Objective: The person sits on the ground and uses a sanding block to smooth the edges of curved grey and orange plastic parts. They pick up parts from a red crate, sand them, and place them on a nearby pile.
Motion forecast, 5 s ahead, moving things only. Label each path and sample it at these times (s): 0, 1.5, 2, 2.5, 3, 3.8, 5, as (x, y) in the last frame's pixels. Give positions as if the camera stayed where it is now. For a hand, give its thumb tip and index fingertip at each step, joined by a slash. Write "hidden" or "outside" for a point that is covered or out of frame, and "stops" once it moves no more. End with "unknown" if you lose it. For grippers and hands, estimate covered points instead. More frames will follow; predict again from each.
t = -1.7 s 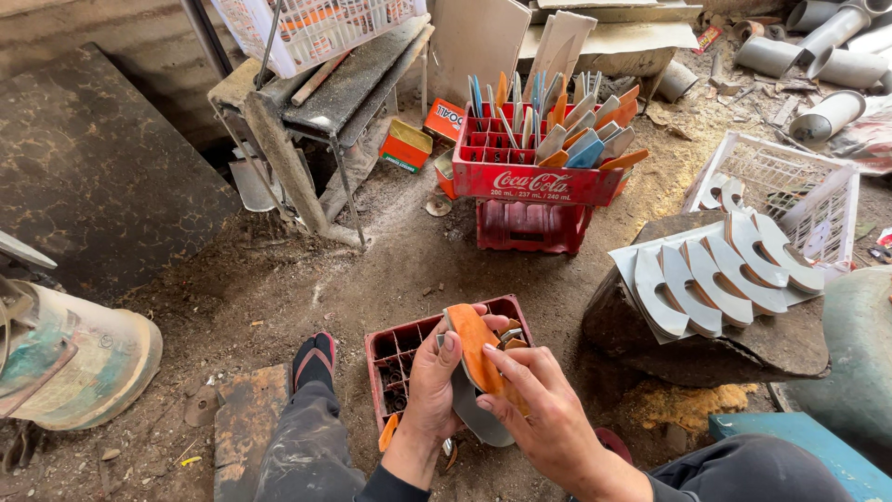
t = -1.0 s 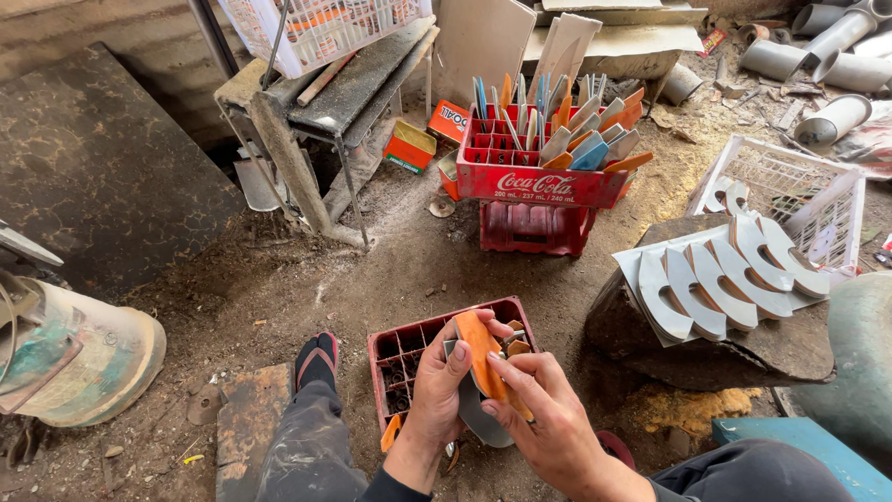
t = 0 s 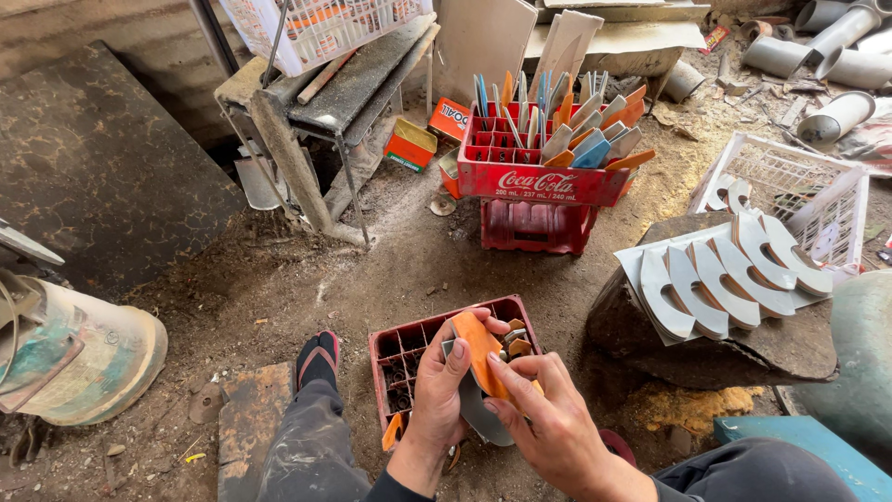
orange curved plastic piece: (482, 354) (446, 372) (440, 373) (442, 376) (464, 363) (481, 351) (480, 355)
grey curved plastic piece: (478, 416) (453, 414) (450, 417) (451, 421) (460, 411) (483, 415) (477, 417)
left hand: (459, 340)/(484, 314) (392, 319)/(435, 298) (387, 319)/(432, 300) (392, 321)/(434, 306) (422, 333)/(460, 308) (460, 331)/(476, 308) (445, 336)/(476, 307)
right hand: (490, 405)/(491, 357) (488, 444)/(497, 354) (489, 447)/(496, 384) (501, 450)/(499, 379) (482, 435)/(490, 367) (493, 400)/(509, 372) (494, 410)/(510, 378)

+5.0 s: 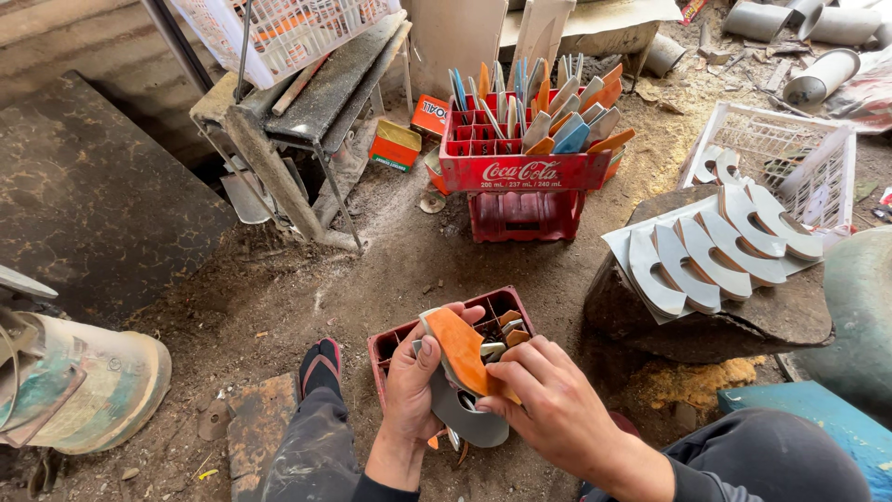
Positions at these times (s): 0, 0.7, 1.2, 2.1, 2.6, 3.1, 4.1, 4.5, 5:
orange curved plastic piece: (463, 354) (460, 355) (459, 356) (455, 359) (448, 366) (426, 370) (418, 383) (422, 380) (424, 346)
grey curved plastic piece: (464, 416) (462, 416) (462, 418) (458, 416) (450, 422) (443, 424) (438, 437) (441, 431) (450, 393)
left hand: (425, 338)/(457, 307) (429, 344)/(457, 310) (431, 343)/(459, 313) (427, 360)/(454, 321) (412, 363)/(446, 323) (372, 332)/(408, 308) (365, 333)/(407, 312) (367, 330)/(410, 309) (360, 328)/(393, 307)
right hand: (481, 408)/(494, 374) (476, 411)/(489, 378) (475, 411)/(486, 376) (474, 407)/(481, 373) (474, 412)/(477, 364) (476, 429)/(481, 366) (479, 460)/(476, 386) (482, 446)/(483, 381) (458, 428)/(503, 315)

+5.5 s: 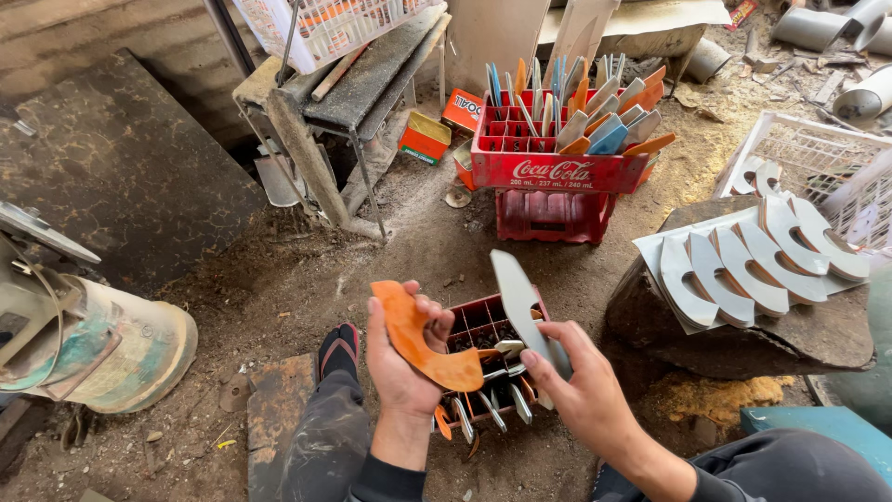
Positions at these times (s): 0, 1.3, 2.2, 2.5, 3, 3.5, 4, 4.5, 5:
grey curved plastic piece: (524, 314) (475, 353) (476, 357) (475, 359) (473, 353) (450, 362) (439, 356) (440, 369) (435, 372)
left hand: (370, 302)/(412, 292) (433, 316)/(479, 305) (434, 318)/(477, 306) (434, 320)/(478, 308) (436, 321)/(479, 311) (408, 315)/(443, 299) (390, 307)/(429, 288) (387, 313)/(429, 293) (384, 336)/(440, 311)
right hand: (525, 359)/(532, 342) (487, 407)/(501, 368) (486, 411)/(499, 370) (483, 414)/(496, 367) (483, 409)/(492, 370) (490, 417)/(496, 351) (494, 396)/(480, 362) (491, 413)/(486, 383) (492, 419)/(489, 401)

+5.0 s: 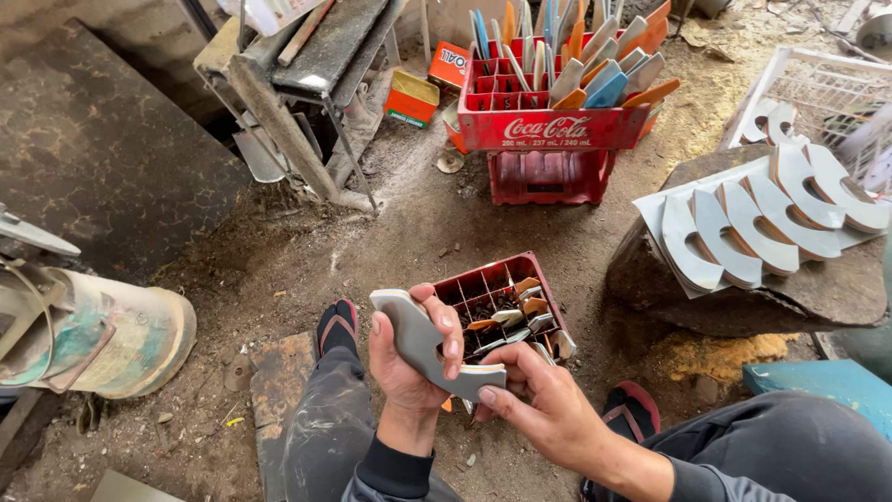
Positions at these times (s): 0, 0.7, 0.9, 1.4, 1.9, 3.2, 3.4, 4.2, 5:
grey curved plastic piece: (425, 351) (463, 348) (471, 340) (472, 375) (467, 360) (475, 417) (460, 384) (573, 286) (841, 158)
left hand: (369, 318)/(427, 288) (450, 302)/(474, 304) (471, 301)/(484, 292) (469, 285)/(467, 325) (470, 275)/(473, 308) (445, 294)/(456, 351) (425, 292)/(436, 343) (420, 289)/(460, 295) (446, 323)/(461, 333)
right hand: (487, 395)/(484, 377) (479, 353)/(496, 350) (487, 346)/(495, 363) (489, 353)/(492, 397) (492, 338)/(485, 373) (475, 400)/(480, 436) (470, 406)/(477, 425) (564, 336)/(589, 311) (841, 182)/(862, 168)

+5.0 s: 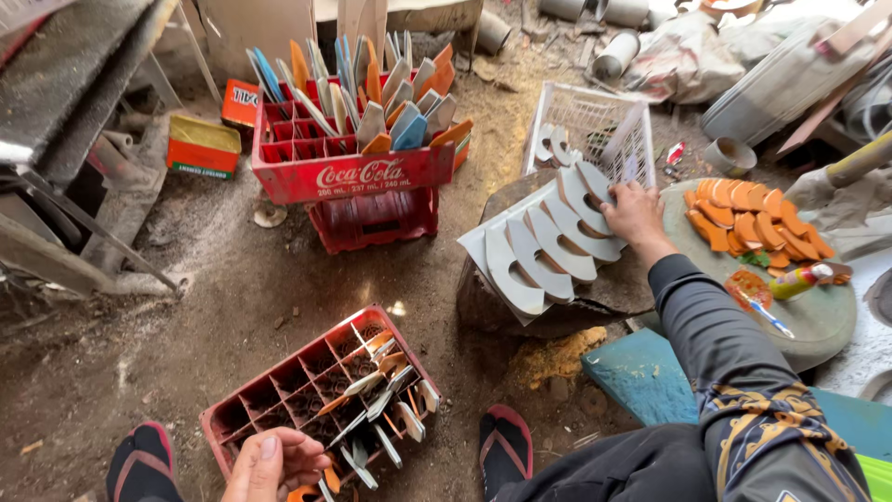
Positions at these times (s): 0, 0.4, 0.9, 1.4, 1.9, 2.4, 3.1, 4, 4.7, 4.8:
grey curved plastic piece: (596, 185) (596, 187) (666, 129) (579, 208) stops
cream curved plastic piece: hidden hidden hidden hidden hidden hidden (219, 417) (128, 452) (167, 454) (160, 453)
left hand: (265, 440)/(291, 441) (276, 449)/(299, 449) (140, 430)/(194, 428) outside/(48, 487) (1, 490)/(51, 482) (52, 471)/(97, 465) (203, 458)/(112, 435) (135, 464)/(110, 431) (166, 452)/(173, 445) (168, 450)/(171, 443)
right hand: (601, 202)/(611, 189) (592, 201)/(606, 193) (617, 150)/(633, 127) (309, 393)/(295, 379) (324, 391)/(323, 389) (326, 388)/(332, 384) (251, 366)/(267, 354) (321, 414)/(311, 393) (272, 369)/(281, 363) (268, 354)/(278, 359)

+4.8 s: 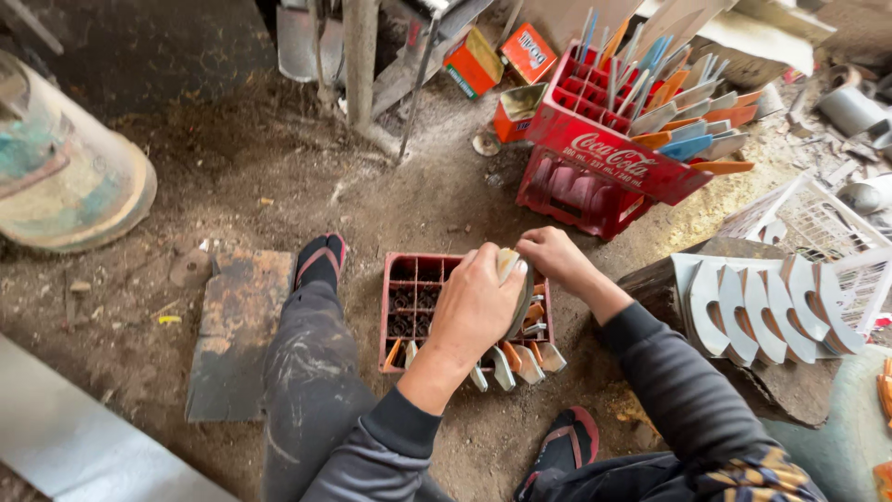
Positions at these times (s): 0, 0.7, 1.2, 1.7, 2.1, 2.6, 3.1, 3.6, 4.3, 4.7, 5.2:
cream curved plastic piece: (506, 264) (563, 332) (577, 357) (572, 343) (540, 315) (547, 329) hidden hidden hidden hidden hidden
grey curved piece with dark marks: (524, 296) (585, 315) (599, 320) (595, 309) (596, 306) (567, 318) (561, 317) (565, 319) (566, 319) (519, 317) (513, 312)
plain light grey curved piece: hidden (588, 307) (670, 289) (644, 301) (626, 302) (613, 309) (603, 311) (603, 313) (604, 312) (636, 309) (609, 307)
left hand: (526, 264)/(505, 261) (612, 299)/(606, 292) (608, 291)/(611, 270) (600, 295)/(595, 271) (523, 242)/(552, 260) (542, 259)/(581, 266) (539, 267)/(575, 264) (546, 269)/(578, 268) (547, 267)/(579, 268) (482, 240)/(525, 241) (478, 226)/(527, 228)
right hand: (520, 248)/(521, 256) (591, 335)/(591, 288) (642, 344)/(627, 309) (594, 367)/(606, 340) (591, 372)/(612, 346) (567, 377)/(586, 344) (558, 383)/(575, 347) (557, 382)/(577, 347) (557, 380)/(577, 345) (592, 365)/(591, 325) (565, 396)/(578, 327)

